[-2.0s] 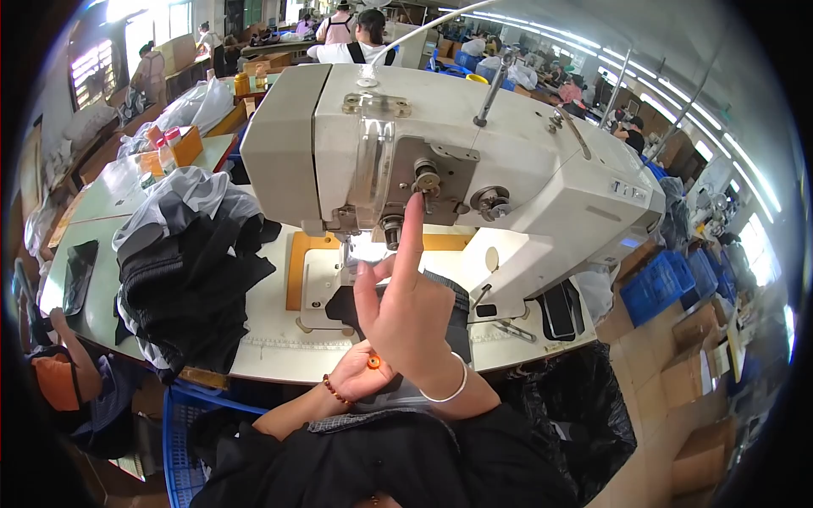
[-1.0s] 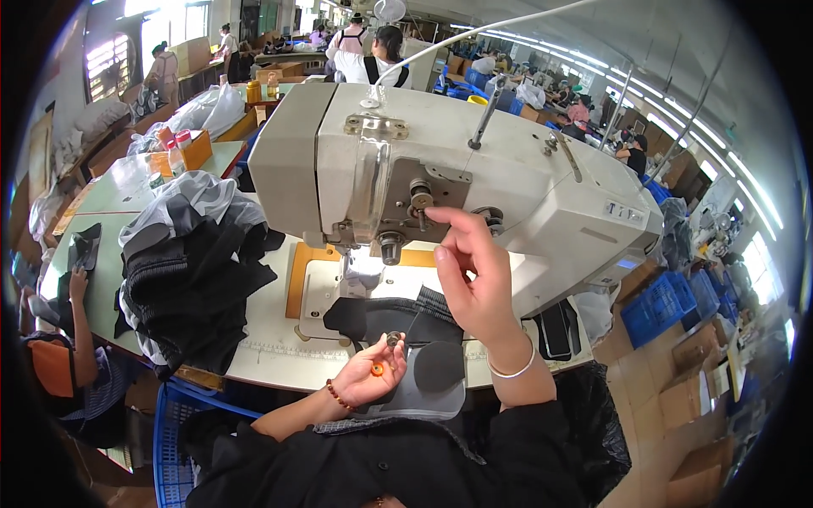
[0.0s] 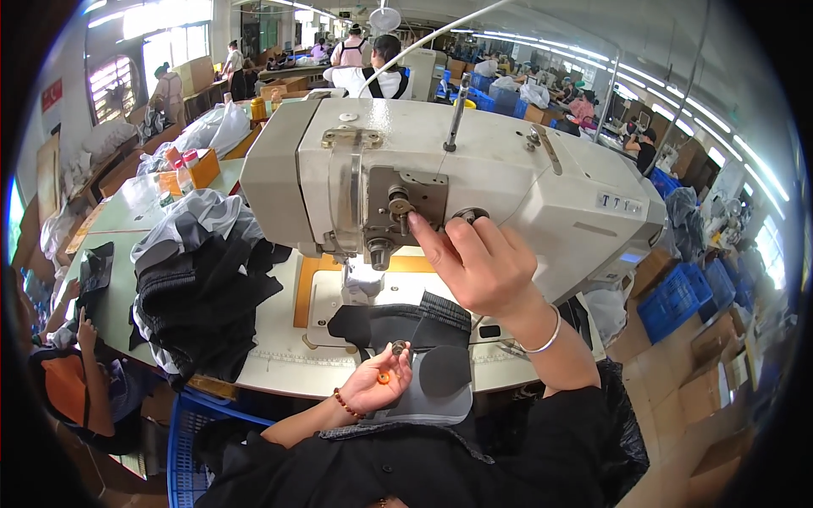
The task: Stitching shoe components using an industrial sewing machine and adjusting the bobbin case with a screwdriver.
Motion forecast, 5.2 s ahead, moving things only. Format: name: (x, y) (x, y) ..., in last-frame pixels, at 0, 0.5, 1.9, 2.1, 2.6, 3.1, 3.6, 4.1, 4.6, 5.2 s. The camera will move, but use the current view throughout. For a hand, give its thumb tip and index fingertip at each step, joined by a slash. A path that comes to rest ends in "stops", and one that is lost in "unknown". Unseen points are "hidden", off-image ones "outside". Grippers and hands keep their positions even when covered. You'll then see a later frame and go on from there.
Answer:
metal bobbin case: (399, 348) (398, 347) (399, 348) (399, 348) (400, 351) (398, 353) (404, 352) (406, 354) (407, 346) (450, 352)
left hand: (390, 344)/(406, 346) (390, 343)/(405, 345) (391, 345)/(406, 346) (391, 346)/(405, 348) (393, 347)/(407, 348) (391, 349)/(404, 351) (396, 350)/(407, 350) (398, 349)/(411, 349) (396, 342)/(412, 343) (439, 344)/(454, 344)
right hand: (439, 230)/(430, 219) (427, 268)/(434, 265) (434, 253)/(431, 243) (439, 253)/(437, 245) (420, 216)/(423, 212) (415, 210)/(425, 212) (418, 268)/(438, 260) (430, 214)/(419, 212) (433, 267)/(427, 267) (465, 354)/(471, 356)

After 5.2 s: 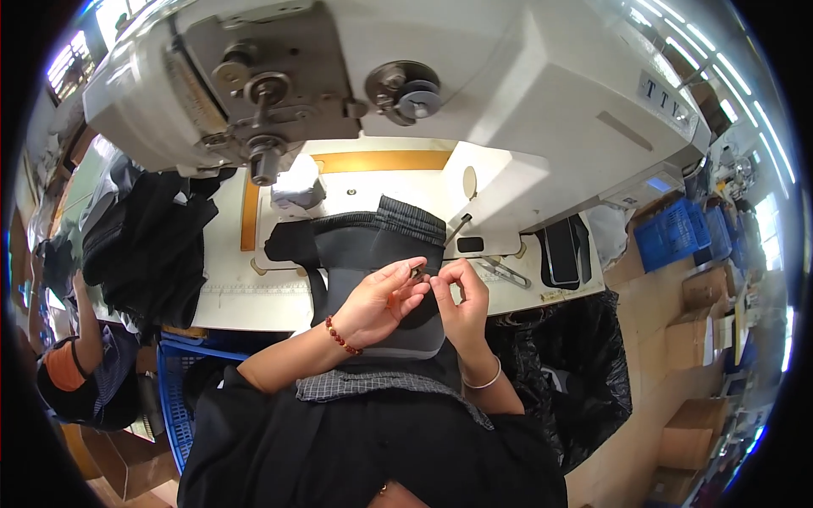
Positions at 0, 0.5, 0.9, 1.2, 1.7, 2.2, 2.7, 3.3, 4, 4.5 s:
metal bobbin case: (417, 273) (414, 281) (409, 281) (413, 277) (406, 283) (406, 284) (414, 280) (399, 270) (387, 273) (386, 275)
left hand: (402, 263)/(423, 262) (416, 290)/(418, 267) (413, 292)/(412, 269) (412, 291)/(414, 271) (410, 290)/(413, 272) (409, 292)/(414, 273) (406, 275)/(421, 267) (392, 265)/(408, 258) (380, 267)/(399, 260) (379, 270)/(397, 263)
right hand: (435, 278)/(442, 281) (430, 276)/(437, 278) (423, 277)/(425, 278) (421, 277)/(425, 278) (426, 273)/(424, 269) (434, 264)/(430, 283) (439, 269)/(430, 276) (418, 242)/(404, 238) (322, 125)/(331, 115) (338, 102)/(344, 87)

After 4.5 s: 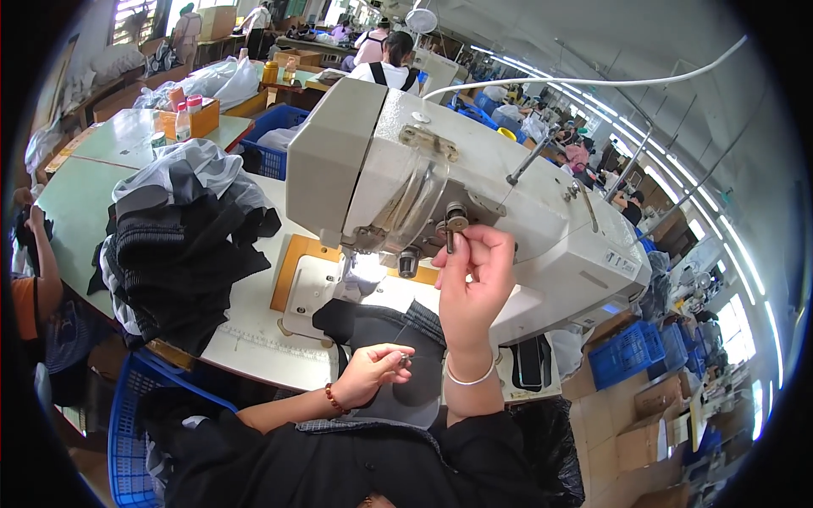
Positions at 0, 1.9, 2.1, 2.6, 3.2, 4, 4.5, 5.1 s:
metal bobbin case: (404, 359) (463, 368) (475, 364) (478, 366) (478, 368) (477, 367) (479, 366) (471, 376)
left hand: (401, 354)/(414, 352) (461, 359)/(466, 366) (473, 355)/(475, 362) (459, 366)/(460, 360) (464, 371)/(463, 353) (452, 378)/(457, 353) (445, 376)/(452, 364) (454, 378)/(458, 369)
right hand: (456, 240)/(462, 233) (463, 371)/(463, 362) (478, 365)/(477, 357) (480, 371)/(479, 363) (480, 371)/(480, 362) (479, 370)/(480, 361) (479, 370)/(481, 362) (469, 381)/(476, 370)

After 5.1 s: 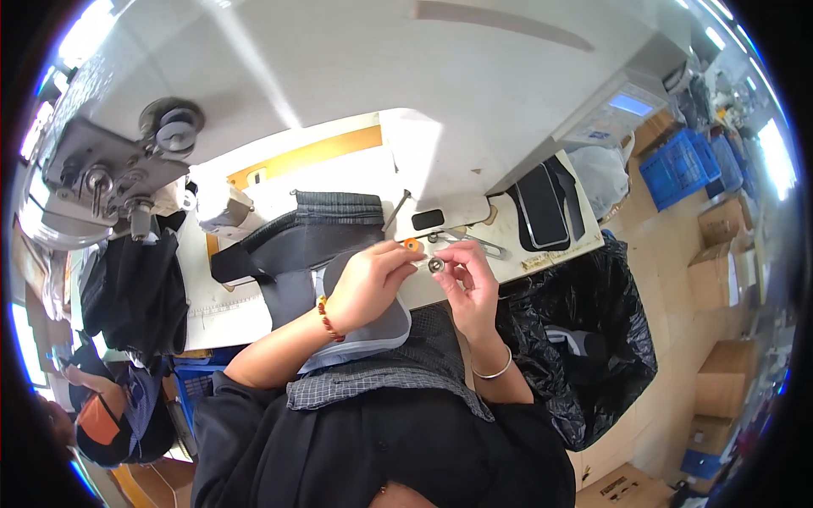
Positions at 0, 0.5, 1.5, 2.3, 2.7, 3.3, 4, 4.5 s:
metal bobbin case: (436, 265) (376, 283) (385, 271) (491, 315) (554, 365) (526, 351) (522, 322) (521, 317)
left hand: (414, 273)/(419, 256) (362, 283)/(379, 281) (373, 276)/(377, 270) (485, 325)/(485, 307) (544, 372)/(569, 356) (497, 346)/(491, 341) (519, 319)/(517, 324) (516, 315)/(514, 320)
right hand: (434, 273)/(439, 255) (375, 294)/(378, 270) (388, 281)/(397, 268) (513, 334)/(520, 325) (545, 374)/(558, 353) (528, 352)/(530, 344) (521, 328)/(529, 322) (522, 319)/(522, 318)

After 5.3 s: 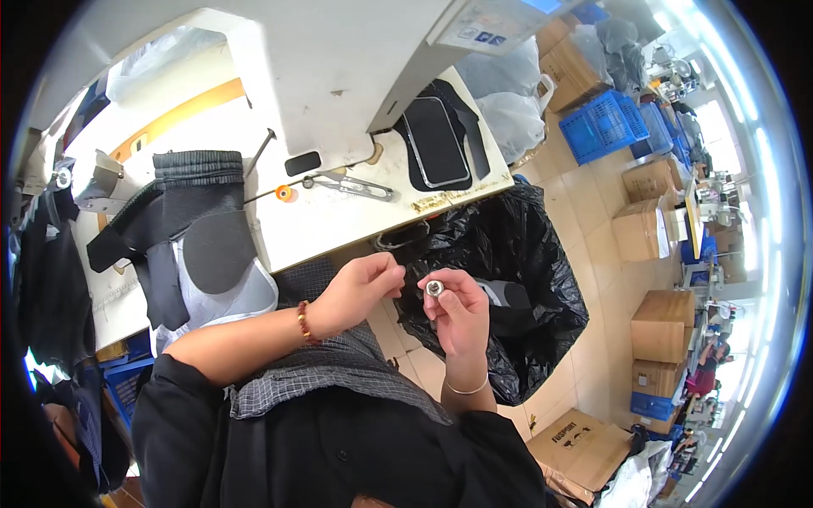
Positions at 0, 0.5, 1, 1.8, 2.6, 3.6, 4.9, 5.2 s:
metal bobbin case: (434, 288) (368, 281) (350, 299) (286, 226) (218, 219) (239, 214) (259, 233) (258, 226)
left hand: (403, 275)/(405, 286) (351, 284)/(367, 277) (331, 288)/(326, 292) (286, 237)/(287, 215) (201, 215)/(243, 205) (228, 220)/(244, 195) (259, 245)/(265, 222) (255, 234)/(255, 212)
right hand: (442, 290)/(435, 274) (369, 289)/(372, 268) (332, 307)/(326, 266) (289, 234)/(280, 193) (267, 222)/(270, 219) (273, 243)/(285, 249) (267, 250)/(262, 233) (267, 248)/(269, 235)

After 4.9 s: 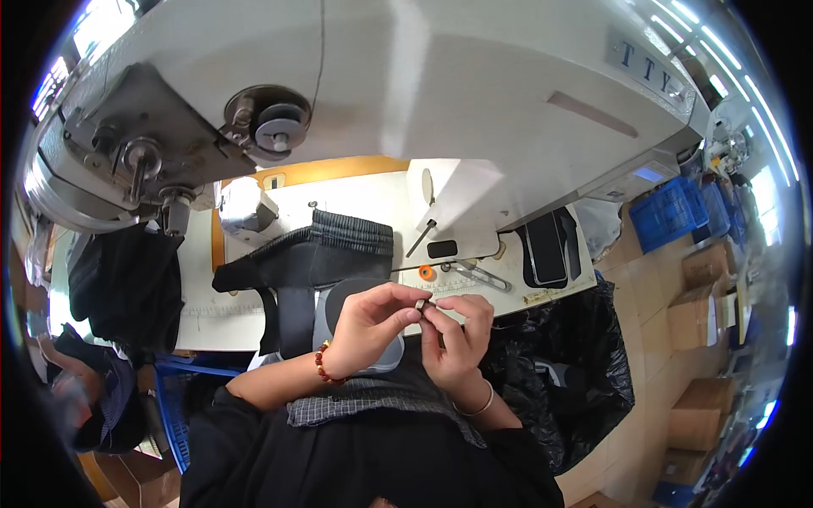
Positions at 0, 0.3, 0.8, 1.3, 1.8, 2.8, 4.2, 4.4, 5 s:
metal bobbin case: (422, 305) (421, 299) (419, 348) (420, 303) (419, 309) (427, 306) (402, 319) (411, 322) hidden
left hand: (418, 314)/(427, 297) (414, 304)/(422, 288) (401, 346)/(434, 337) (406, 303)/(431, 289) (416, 318)/(425, 295) (420, 319)/(419, 314) (404, 325)/(406, 316) (412, 326)/(420, 318) (423, 346)/(428, 341)
right hand: (424, 319)/(430, 307) (425, 318)/(430, 308) (441, 360)/(438, 354) (452, 323)/(461, 325) (438, 317)/(445, 317) (438, 307)/(427, 291) (491, 354)/(501, 357) (517, 396)/(539, 389) (535, 398)/(544, 395)

